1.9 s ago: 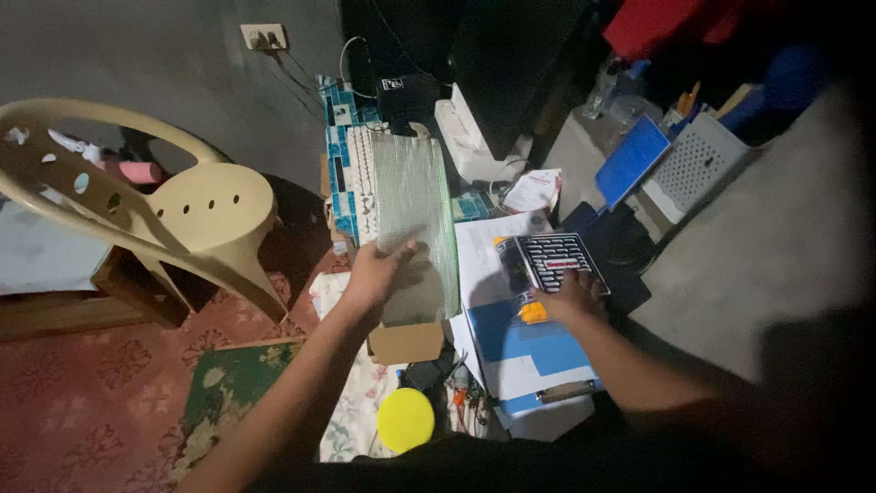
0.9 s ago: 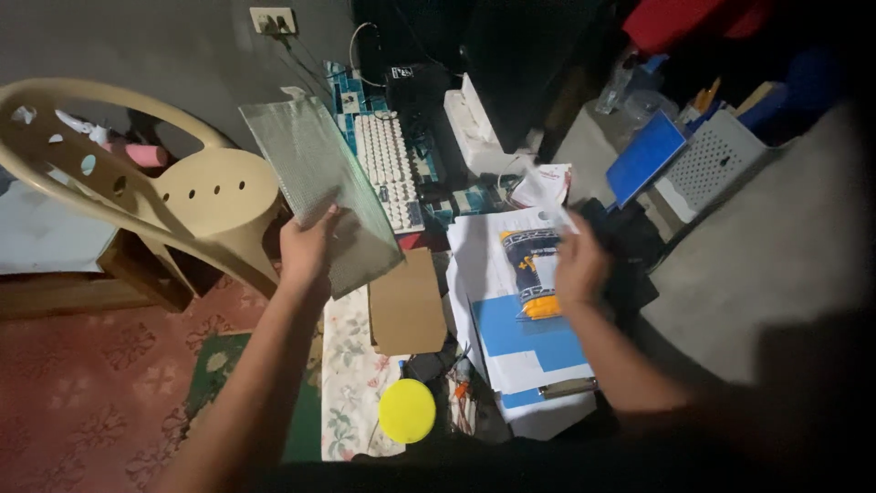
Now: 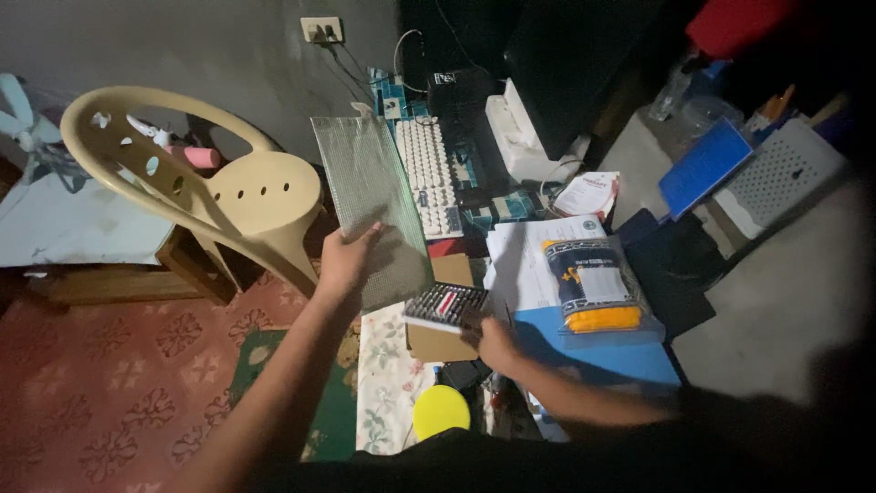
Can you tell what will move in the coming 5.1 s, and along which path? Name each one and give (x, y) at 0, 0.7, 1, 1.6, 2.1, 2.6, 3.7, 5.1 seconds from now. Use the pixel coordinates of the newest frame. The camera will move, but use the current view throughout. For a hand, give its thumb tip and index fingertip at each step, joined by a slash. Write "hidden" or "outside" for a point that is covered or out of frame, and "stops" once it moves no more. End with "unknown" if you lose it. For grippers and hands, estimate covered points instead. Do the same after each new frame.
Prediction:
translucent mesh pouch with green zipper: (372, 210) (446, 219) (464, 221) (460, 218) (474, 227) (511, 220) (256, 295) (16, 371)
flat black-and-white patterned box with red label: (446, 307) (468, 327) stops
navy and orange item in clear plastic packet: (594, 285) (611, 290) (605, 292) (613, 270) (589, 245) (470, 197) (170, 346) outside
left hand: (379, 225)/(384, 223) (447, 237)/(451, 234) (466, 238)/(468, 236) (460, 238)/(461, 234) (471, 237)/(459, 224) (505, 228)/(474, 213) (250, 317)/(233, 310) outside/(1, 375)
right hand: (465, 337)/(465, 329) (589, 286)/(631, 295) (614, 299)/(627, 300) (636, 275)/(623, 285) (599, 256)/(587, 257) (537, 260)/(516, 252) (389, 281)/(371, 292) (6, 350)/(59, 352)

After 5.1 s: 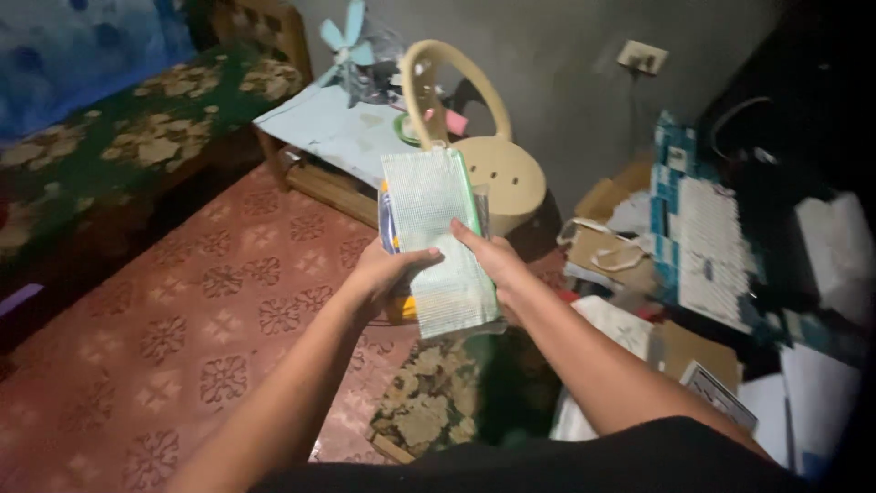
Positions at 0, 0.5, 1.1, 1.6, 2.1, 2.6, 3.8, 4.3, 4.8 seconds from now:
translucent mesh pouch with green zipper: (441, 241) (317, 203) (260, 169) (263, 116) (248, 48) (253, 25) (302, 85) (308, 91) (297, 90)
navy and orange item in clear plastic packet: (393, 246) (265, 215) (206, 168) (220, 110) (213, 38) (223, 14) (280, 79) (288, 85) (276, 95)
left hand: (434, 256)/(429, 237) (305, 211)/(302, 203) (241, 171)/(246, 170) (250, 114)/(256, 117) (239, 47)/(245, 53) (243, 21)/(249, 30) (298, 78)/(298, 92) (304, 81)/(305, 96) (301, 68)/(297, 73)
right hand: (453, 224)/(449, 240) (336, 189)/(332, 209) (274, 165)/(274, 173) (278, 112)/(278, 123) (258, 44)/(256, 54) (264, 35)/(274, 42) (304, 89)/(315, 96) (314, 84)/(318, 98) (307, 78)/(330, 96)

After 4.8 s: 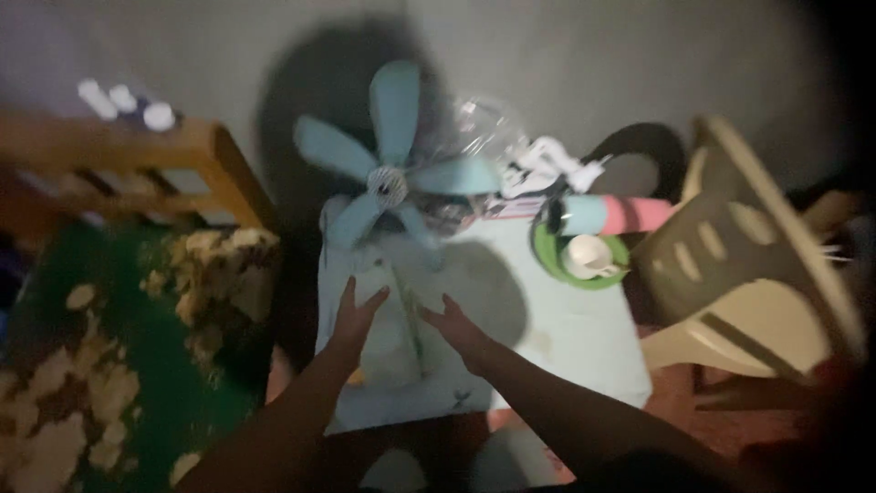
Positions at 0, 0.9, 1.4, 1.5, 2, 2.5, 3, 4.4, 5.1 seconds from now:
left hand: (387, 288)/(350, 279) (724, 327)/(631, 250) outside outside outside outside unknown
right hand: (416, 306)/(447, 299) (836, 413)/(807, 379) outside outside outside unknown

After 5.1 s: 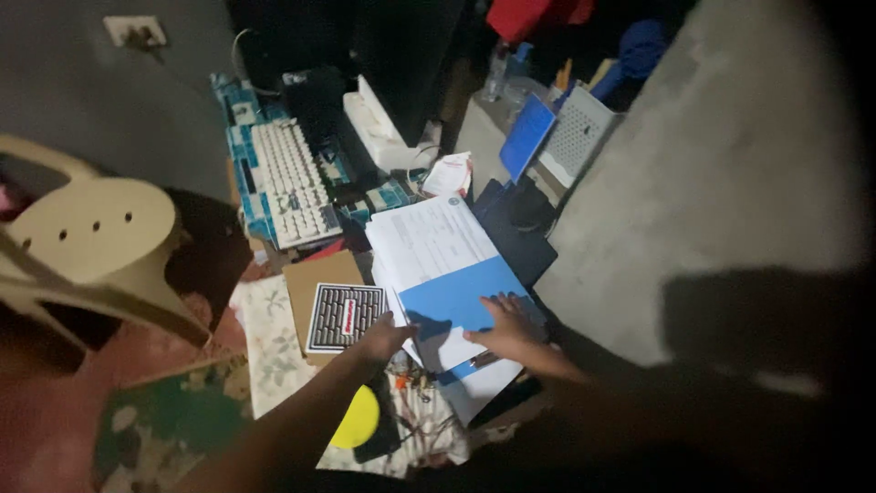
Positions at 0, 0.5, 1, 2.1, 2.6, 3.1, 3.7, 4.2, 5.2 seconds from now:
blue clipboard folder with papers: (449, 283) (457, 287) (457, 287) (455, 289) (453, 291) (457, 298) (355, 241) (229, 198) (315, 393)
left hand: (418, 326)/(394, 316) (437, 328)/(438, 336) (461, 333)/(434, 316) (424, 302)/(402, 304) (422, 309)/(412, 318) (414, 319)/(409, 336) (328, 309)/(347, 303) (198, 311)/(200, 306) (248, 459)/(245, 440)
right hand: (465, 333)/(484, 295) (477, 359)/(495, 307) (490, 350)/(492, 311) (564, 290)/(565, 295) (523, 310)/(530, 304) (516, 306)/(511, 300) (447, 284)/(433, 265) (330, 270)/(332, 242) (360, 433)/(374, 425)

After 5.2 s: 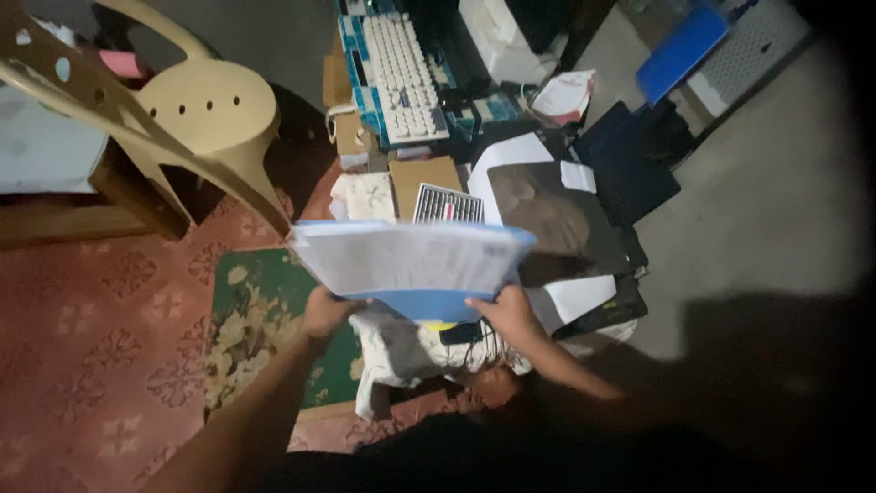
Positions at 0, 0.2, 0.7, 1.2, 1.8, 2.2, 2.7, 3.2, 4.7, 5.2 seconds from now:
blue clipboard folder with papers: (413, 270) (420, 272) (436, 262) (383, 20) outside (373, 55) (396, 240) (405, 308) (417, 314) (423, 303)
left hand: (367, 302)/(363, 288) (372, 303)/(370, 286) (377, 294)/(378, 276) (323, 124)/(329, 114) outside (395, 148)/(427, 149) (330, 211)/(269, 206) (348, 322)/(370, 315) (378, 329)/(358, 325) (402, 335)/(344, 323)
right hand: (469, 303)/(480, 301) (467, 307)/(476, 285) (476, 299)/(482, 291) (492, 88)/(532, 30) (413, 76)/(335, 72) (416, 121)/(408, 115) (467, 187)/(449, 188) (445, 262)/(438, 249) (456, 301)/(484, 280) (457, 276)/(473, 258)

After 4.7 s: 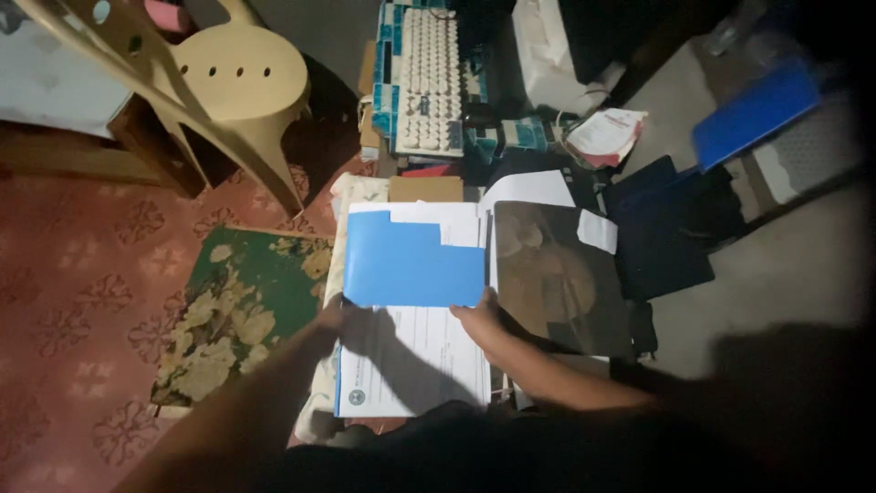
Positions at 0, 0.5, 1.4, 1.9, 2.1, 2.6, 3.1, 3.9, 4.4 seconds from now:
blue clipboard folder with papers: (413, 310) (421, 300) (402, 299) (409, 293) (409, 290) (415, 278) (418, 281) (421, 273) (411, 277)
dark brown printed sheet: (558, 278) (558, 278) (558, 278) (558, 278) (558, 278) (558, 278) (558, 278) (558, 278) (564, 238)
small white paper slip: (597, 230) (597, 230) (597, 230) (597, 230) (597, 230) (597, 230) (600, 201) (554, 167) (554, 167)
left hand: (370, 314)/(353, 305) (393, 326)/(340, 299) (357, 310)/(354, 325) (379, 303)/(330, 288) (374, 278)/(352, 236) (350, 244)/(351, 241) (351, 249)/(347, 249) (354, 242)/(357, 246) (344, 246)/(346, 250)
right hand: (455, 307)/(488, 292) (461, 283)/(482, 268) (438, 202)/(424, 222) (380, 236)/(364, 241) (398, 245)/(377, 251) (552, 255)/(574, 240) (561, 234)/(595, 209) (589, 186)/(613, 190) (580, 256)/(616, 246)

